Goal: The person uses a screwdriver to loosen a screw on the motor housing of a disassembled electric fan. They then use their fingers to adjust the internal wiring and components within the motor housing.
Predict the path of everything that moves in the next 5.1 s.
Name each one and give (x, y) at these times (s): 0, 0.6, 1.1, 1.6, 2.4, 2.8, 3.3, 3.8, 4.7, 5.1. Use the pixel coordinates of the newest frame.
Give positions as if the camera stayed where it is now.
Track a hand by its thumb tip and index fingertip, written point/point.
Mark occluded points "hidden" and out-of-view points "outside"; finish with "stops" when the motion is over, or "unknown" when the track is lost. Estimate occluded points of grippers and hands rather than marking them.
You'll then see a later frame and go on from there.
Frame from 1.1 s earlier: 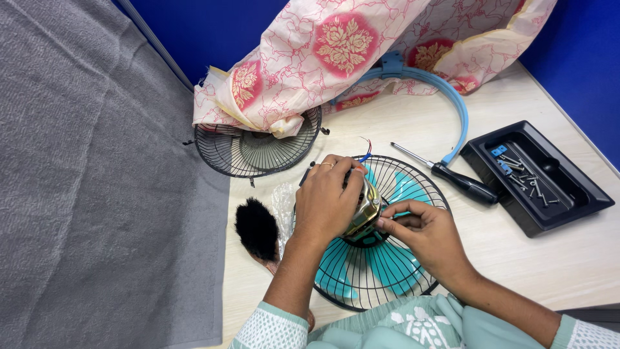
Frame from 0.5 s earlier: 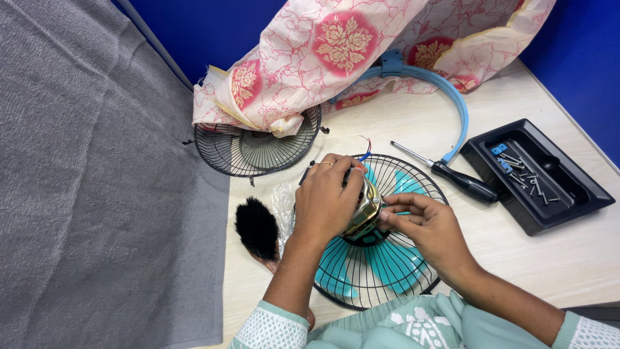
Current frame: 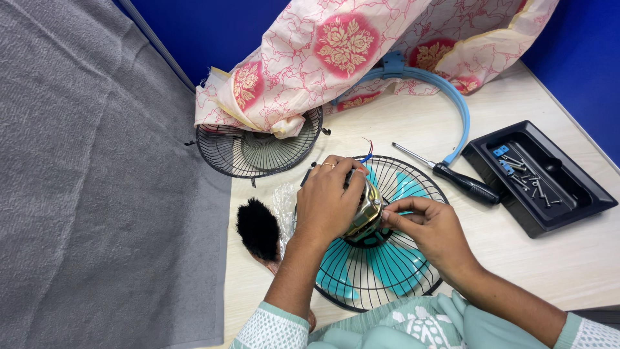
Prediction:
small metal screw: (382, 214) (382, 214) (381, 213) (381, 213) (381, 217) (381, 213) (381, 213) (380, 212) (391, 209) (380, 200)
right hand: (388, 216)/(383, 208) (389, 217)/(385, 204) (388, 217)/(385, 207) (387, 221)/(381, 213) (385, 224)/(382, 207) (388, 220)/(382, 213) (387, 219)/(381, 210) (388, 220)/(382, 208) (400, 204)/(399, 200) (386, 211)/(375, 194)

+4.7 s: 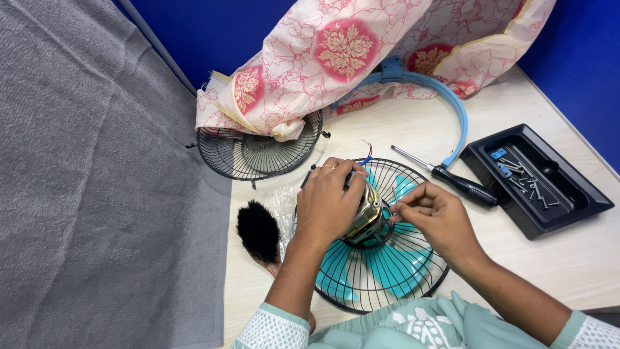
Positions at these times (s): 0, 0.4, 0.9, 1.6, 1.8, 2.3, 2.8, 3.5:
small metal screw: (391, 211) (381, 202) (376, 206) (469, 155) (510, 158) (517, 176) hidden hidden
left hand: (359, 175)/(362, 177) (359, 175)/(362, 177) (362, 175)/(362, 177) (462, 155)/(468, 145) (500, 158)/(507, 150) (503, 186)/(521, 171) (480, 177)/(476, 153) (393, 201)/(351, 152)
right hand: (400, 206)/(399, 202) (386, 213)/(375, 196) (385, 218)/(379, 205) (477, 165)/(475, 158) (518, 170)/(520, 163) (528, 189)/(531, 184) (483, 172)/(485, 163) (387, 231)/(381, 169)

